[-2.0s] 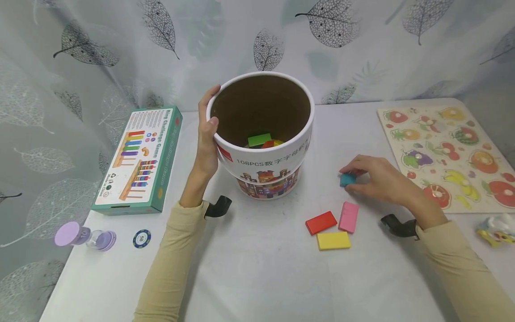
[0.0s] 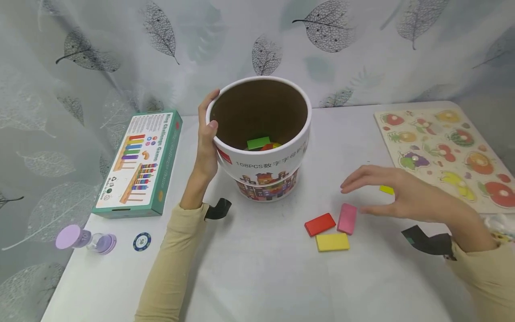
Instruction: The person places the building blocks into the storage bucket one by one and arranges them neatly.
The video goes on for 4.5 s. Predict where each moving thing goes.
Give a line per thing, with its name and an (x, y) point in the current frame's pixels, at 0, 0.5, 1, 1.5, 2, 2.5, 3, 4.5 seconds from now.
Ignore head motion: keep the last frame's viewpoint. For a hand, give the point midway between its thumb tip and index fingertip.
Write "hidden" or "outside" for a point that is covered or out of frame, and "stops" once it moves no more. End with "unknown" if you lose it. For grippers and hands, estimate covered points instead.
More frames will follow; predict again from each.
pink rectangular block: (347, 218) (346, 221) (346, 219) (361, 151) (291, 97) hidden hidden hidden
red rectangular block: (319, 224) (319, 224) (319, 224) (319, 224) (319, 224) (319, 224) (319, 224) (316, 207)
right hand: (353, 204) (349, 222) (347, 223) (364, 155) (299, 99) (293, 103) (312, 156) (317, 210)

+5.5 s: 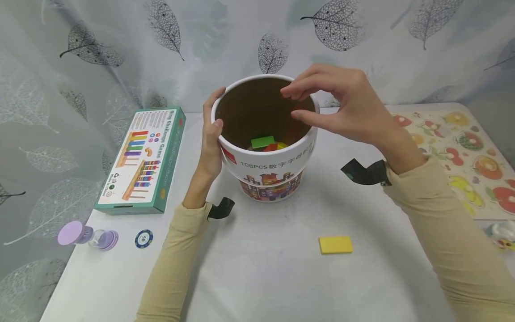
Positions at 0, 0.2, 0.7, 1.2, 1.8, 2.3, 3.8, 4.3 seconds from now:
yellow rectangular block: (336, 244) (336, 244) (336, 244) (336, 243) (330, 156) (292, 112) hidden hidden
small yellow cube: (396, 192) (396, 192) (396, 192) (396, 192) (396, 192) hidden (371, 192) (364, 190)
right hand: (295, 106) (303, 108) (329, 221) (339, 248) (338, 163) (300, 106) (367, 190) (361, 194)

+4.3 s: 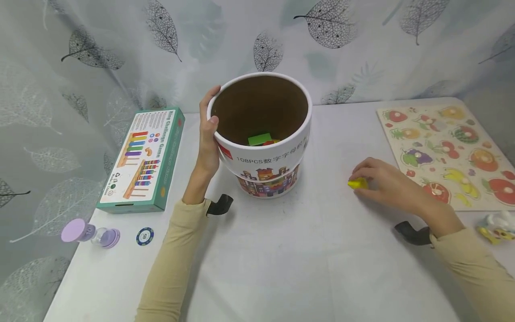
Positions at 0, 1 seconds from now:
small yellow cube: (358, 183) (282, 97)
right hand: (357, 188) (292, 100)

